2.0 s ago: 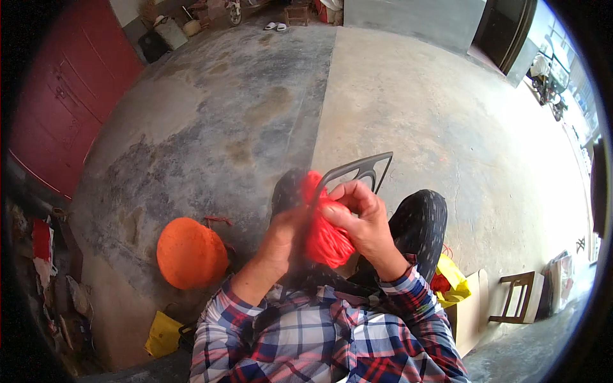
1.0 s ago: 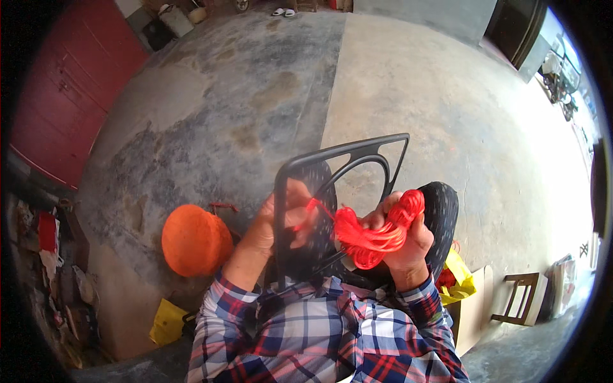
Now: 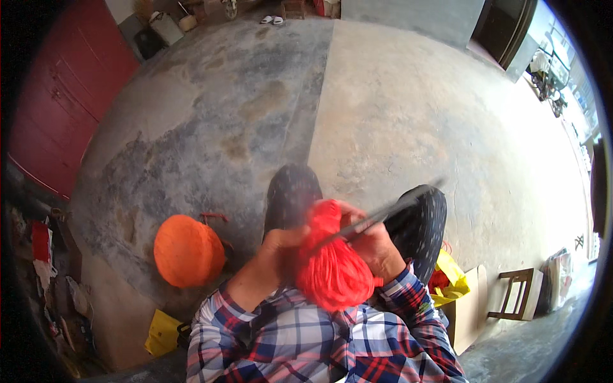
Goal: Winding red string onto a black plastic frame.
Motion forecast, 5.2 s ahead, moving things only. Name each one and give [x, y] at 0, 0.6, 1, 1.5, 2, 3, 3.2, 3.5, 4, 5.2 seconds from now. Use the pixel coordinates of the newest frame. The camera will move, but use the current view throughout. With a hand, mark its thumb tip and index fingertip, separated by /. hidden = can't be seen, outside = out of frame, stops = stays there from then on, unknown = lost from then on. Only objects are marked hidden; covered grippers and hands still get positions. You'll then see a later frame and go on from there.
black plastic frame: [354, 232] [312, 205] [281, 205] [321, 204] [343, 213] [296, 204] [298, 200] [332, 201] [355, 222] [305, 203]
bundle of red string: [332, 260] [424, 257] [465, 274] [347, 236] [331, 242] [445, 255] [402, 216] [330, 216] [349, 215] [379, 220]
left hand: [308, 224]/[336, 214] [261, 207]/[286, 204] [249, 209]/[253, 187] [263, 204]/[298, 206] [299, 210]/[321, 207] [267, 212]/[268, 190] [269, 205]/[276, 192] [306, 209]/[321, 209] [294, 213]/[337, 229] [276, 207]/[284, 197]
right hand: [355, 218]/[327, 211] [456, 217]/[433, 231] [493, 225]/[483, 240] [357, 235]/[351, 193] [370, 214]/[352, 207] [472, 222]/[458, 238] [429, 203]/[413, 184] [332, 203]/[339, 180] [373, 197]/[337, 184] [401, 209]/[380, 189]

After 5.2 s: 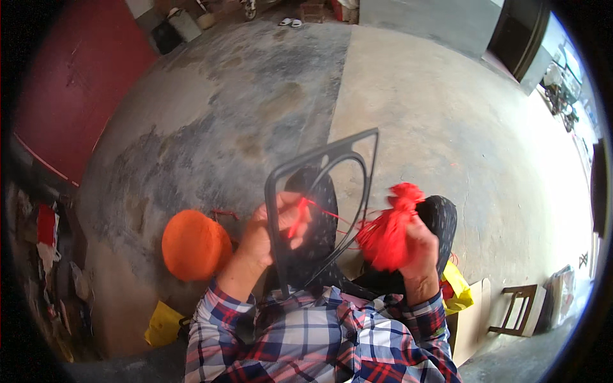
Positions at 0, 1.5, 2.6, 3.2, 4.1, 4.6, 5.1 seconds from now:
black plastic frame: [321, 206] [324, 204] [376, 230] [318, 205] [374, 231] [343, 209] [334, 205]
bundle of red string: [393, 228] [393, 227] [370, 201] [405, 253] [347, 252] [404, 244] [379, 224]
left hand: [292, 208]/[299, 199] [294, 210]/[303, 201] [325, 224]/[352, 240] [293, 215]/[292, 193] [330, 233]/[347, 211] [309, 214]/[323, 207] [303, 209]/[315, 198]
right hand: [416, 218]/[396, 196] [421, 216]/[397, 198] [404, 206]/[382, 190] [427, 219]/[414, 220] [387, 227]/[348, 200] [437, 233]/[405, 206] [391, 220]/[382, 192]

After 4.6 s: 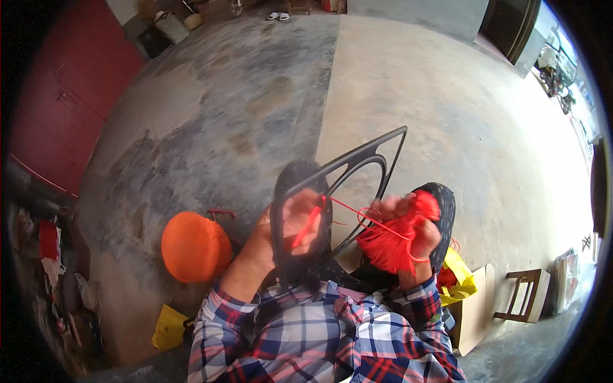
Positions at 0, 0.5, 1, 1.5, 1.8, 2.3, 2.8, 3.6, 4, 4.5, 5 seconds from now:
black plastic frame: [333, 203] [325, 199] [355, 211] [344, 208] [331, 203] [326, 201] [355, 211] [304, 196] [316, 199] [363, 216] [329, 202]
bundle of red string: [397, 235] [371, 216] [337, 234] [380, 231] [394, 249] [379, 219] [338, 236] [441, 270] [386, 223] [341, 238] [411, 229]
left hand: [298, 210]/[313, 201] [293, 205]/[306, 193] [315, 217]/[330, 204] [295, 209]/[328, 209] [308, 218]/[319, 190] [294, 204]/[308, 195] [315, 223]/[331, 204] [277, 206]/[285, 178] [288, 209]/[298, 193] [320, 231]/[335, 213] [277, 204]/[308, 203]
right hand: [431, 222]/[398, 197] [383, 211]/[373, 183] [371, 206]/[351, 193] [404, 211]/[389, 198] [425, 219]/[396, 214] [392, 214]/[381, 181] [372, 207]/[349, 194] [488, 239]/[456, 247] [405, 218]/[389, 190] [379, 207]/[352, 192] [440, 211]/[410, 193]

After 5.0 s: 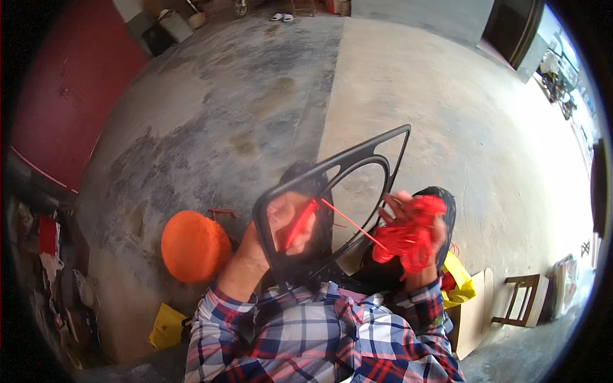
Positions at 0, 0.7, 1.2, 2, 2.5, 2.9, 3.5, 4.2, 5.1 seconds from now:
black plastic frame: [330, 203] [323, 198] [367, 228] [321, 201] [347, 201] [369, 235] [339, 206] [344, 198] [339, 204]
bundle of red string: [412, 232] [359, 242] [337, 253] [431, 252] [338, 228] [359, 235] [403, 238] [338, 221] [417, 235]
left hand: [279, 203]/[309, 203] [287, 204]/[305, 196] [318, 225]/[341, 208] [295, 211]/[301, 181] [322, 216]/[333, 198] [333, 233]/[343, 212] [313, 219]/[326, 197] [333, 218]/[341, 195] [294, 211]/[327, 201]
right hand: [441, 214]/[412, 195] [371, 238]/[360, 204] [369, 218]/[344, 209] [478, 225]/[442, 232] [345, 207]/[357, 188] [379, 199]/[355, 189] [453, 210]/[412, 207] [351, 213]/[352, 200] [440, 212]/[416, 210]

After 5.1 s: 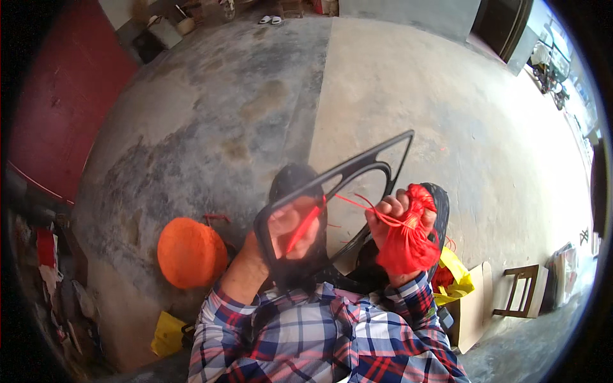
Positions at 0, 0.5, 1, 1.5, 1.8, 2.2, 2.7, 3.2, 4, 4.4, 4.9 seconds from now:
black plastic frame: [330, 206] [315, 202] [340, 201] [362, 219] [333, 205] [308, 203] [331, 201] [365, 240] [291, 202] [298, 200] [338, 200]
bundle of red string: [410, 233] [425, 196] [332, 215] [350, 209] [396, 229] [417, 249] [332, 233] [350, 239] [465, 264] [444, 229] [332, 227]
left hand: [286, 214]/[319, 203] [286, 209]/[299, 190] [312, 209]/[327, 195] [295, 210]/[347, 213] [287, 202]/[317, 197] [284, 211]/[291, 186] [291, 207]/[316, 193] [312, 233]/[333, 218] [268, 208]/[272, 177] [271, 205]/[279, 185] [322, 223]/[333, 201]
right hand: [432, 209]/[408, 208] [456, 186]/[441, 174] [342, 202]/[351, 183] [376, 192]/[356, 185] [432, 205]/[406, 197] [456, 208]/[424, 214] [339, 232]/[340, 193] [366, 202]/[341, 193] [488, 227]/[477, 240] [454, 208]/[441, 208] [346, 218]/[349, 195]

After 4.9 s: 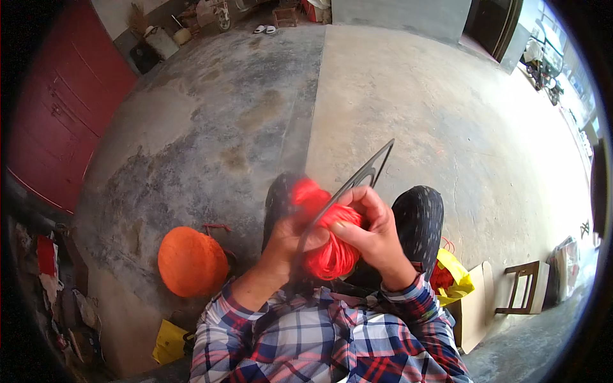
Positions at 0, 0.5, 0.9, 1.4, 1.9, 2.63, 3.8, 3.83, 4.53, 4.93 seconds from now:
black plastic frame: [330, 206] [354, 222] [328, 217] [291, 206] [320, 209] [349, 223] [326, 206] [329, 206] [331, 214] [310, 210]
bundle of red string: [326, 232] [345, 200] [438, 229] [458, 254] [355, 255] [345, 202] [323, 230] [325, 232] [407, 233] [417, 234]
left hand: [316, 228]/[326, 207] [290, 218]/[336, 224] [292, 220]/[313, 209] [260, 211]/[270, 183] [286, 215]/[309, 200] [291, 207]/[344, 223] [314, 226]/[324, 202] [312, 227]/[324, 204] [291, 213]/[322, 202] [283, 214]/[296, 191]
right hand: [339, 223]/[342, 201] [375, 206]/[359, 194] [464, 200]/[447, 197] [475, 222]/[461, 228] [365, 251]/[353, 212] [378, 197]/[362, 183] [349, 211]/[349, 204] [358, 209]/[352, 207] [435, 210]/[402, 193] [440, 203]/[417, 211]

